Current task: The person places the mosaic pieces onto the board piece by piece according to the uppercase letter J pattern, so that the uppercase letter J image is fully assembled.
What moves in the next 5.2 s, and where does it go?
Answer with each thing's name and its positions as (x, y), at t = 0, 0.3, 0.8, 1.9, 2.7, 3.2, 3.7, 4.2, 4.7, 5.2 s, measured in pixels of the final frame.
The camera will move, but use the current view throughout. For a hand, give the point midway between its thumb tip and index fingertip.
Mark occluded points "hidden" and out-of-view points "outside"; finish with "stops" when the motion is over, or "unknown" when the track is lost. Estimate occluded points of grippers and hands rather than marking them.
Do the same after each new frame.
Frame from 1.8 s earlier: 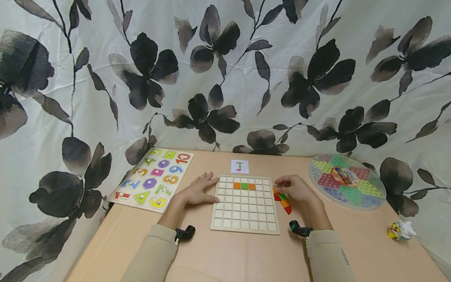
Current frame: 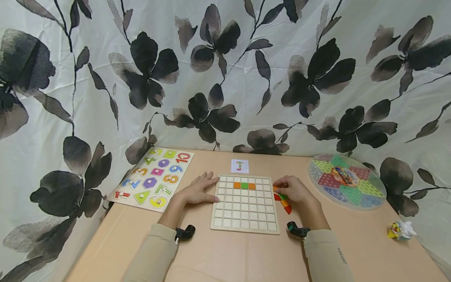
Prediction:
orange square mosaic tile: (276, 190) (276, 190) (276, 188) (278, 181) (272, 180) (268, 177) (259, 181) (253, 182) (248, 185) (247, 189)
right hand: (274, 189) (274, 188) (274, 189) (276, 181) (271, 179) (266, 178) (258, 181) (251, 183) (248, 187) (245, 191)

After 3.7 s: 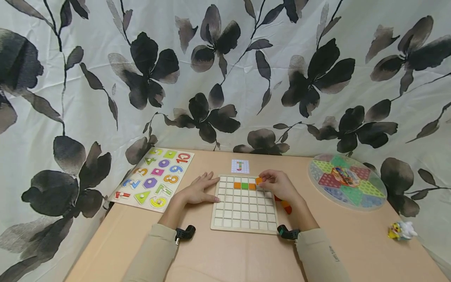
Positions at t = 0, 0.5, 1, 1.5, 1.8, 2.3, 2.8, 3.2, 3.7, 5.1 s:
orange square mosaic tile: (259, 181) (253, 182) (249, 185) (247, 189) (246, 190) stops
right hand: (258, 181) (252, 183) (248, 187) (245, 191) (244, 193) (244, 193) (244, 194) (244, 194) (244, 194) (247, 187)

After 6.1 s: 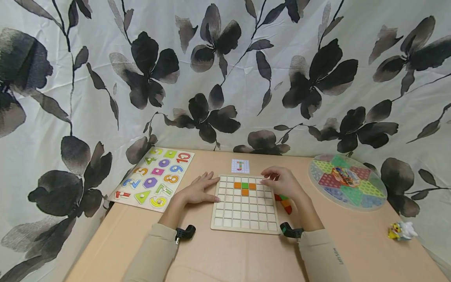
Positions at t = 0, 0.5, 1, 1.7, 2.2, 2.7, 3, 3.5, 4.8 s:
right hand: (260, 179) (266, 178) (272, 182) (279, 185) (280, 191) (280, 195) stops

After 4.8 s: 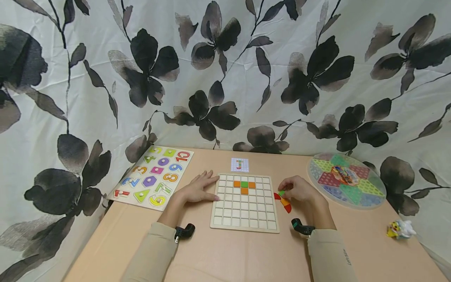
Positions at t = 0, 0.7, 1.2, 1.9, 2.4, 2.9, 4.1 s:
green square mosaic tile: (282, 193) (283, 193) (282, 192) (282, 192) (281, 192) (282, 192) (273, 185)
right hand: (279, 194) (281, 194) (281, 194) (279, 194) (281, 193) (281, 193) (272, 184)

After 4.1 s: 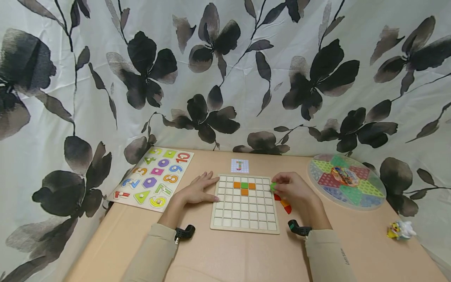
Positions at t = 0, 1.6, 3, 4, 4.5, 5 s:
green square mosaic tile: (273, 186) (256, 188) (248, 195) (246, 197) stops
right hand: (272, 185) (255, 189) (247, 198) (245, 201) stops

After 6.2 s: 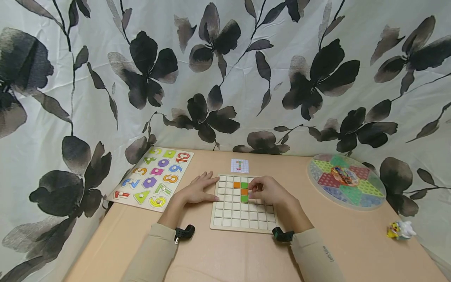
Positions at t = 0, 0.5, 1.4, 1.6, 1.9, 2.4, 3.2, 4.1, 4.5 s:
right hand: (248, 196) (257, 187) (272, 188) (275, 190) (280, 197) (282, 201) (281, 203) (284, 200) (284, 200)

